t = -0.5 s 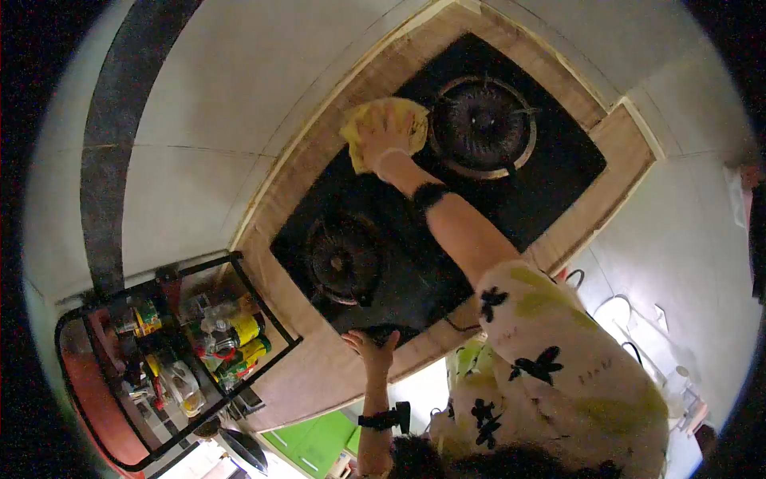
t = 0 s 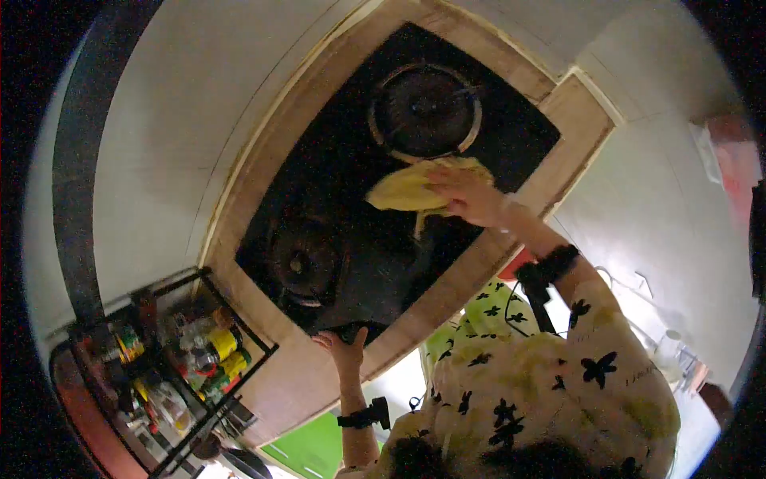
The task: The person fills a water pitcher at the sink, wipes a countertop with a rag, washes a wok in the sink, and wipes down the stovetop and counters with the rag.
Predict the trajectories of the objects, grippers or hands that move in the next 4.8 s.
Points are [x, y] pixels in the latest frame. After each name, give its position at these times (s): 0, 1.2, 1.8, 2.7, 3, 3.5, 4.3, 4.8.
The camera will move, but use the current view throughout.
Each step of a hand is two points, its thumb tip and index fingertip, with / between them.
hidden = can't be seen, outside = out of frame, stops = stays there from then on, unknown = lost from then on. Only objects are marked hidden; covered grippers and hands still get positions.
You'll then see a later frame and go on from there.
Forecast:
yellow rag: [426, 189] [301, 116] [345, 53] [262, 173] [291, 159] [330, 166] [327, 354] [346, 342]
left hand: [366, 331]/[318, 330] [365, 333]/[314, 331] [361, 336]/[310, 334] [355, 333]/[309, 333] [358, 330]/[310, 330] [358, 331]/[310, 332] [340, 390]/[324, 379] [313, 400]/[295, 396]
right hand: [454, 200]/[430, 183] [299, 129]/[297, 126] [353, 56]/[352, 49] [254, 187]/[254, 177] [288, 176]/[275, 169] [322, 174]/[307, 161] [338, 365]/[327, 354] [348, 350]/[335, 341]

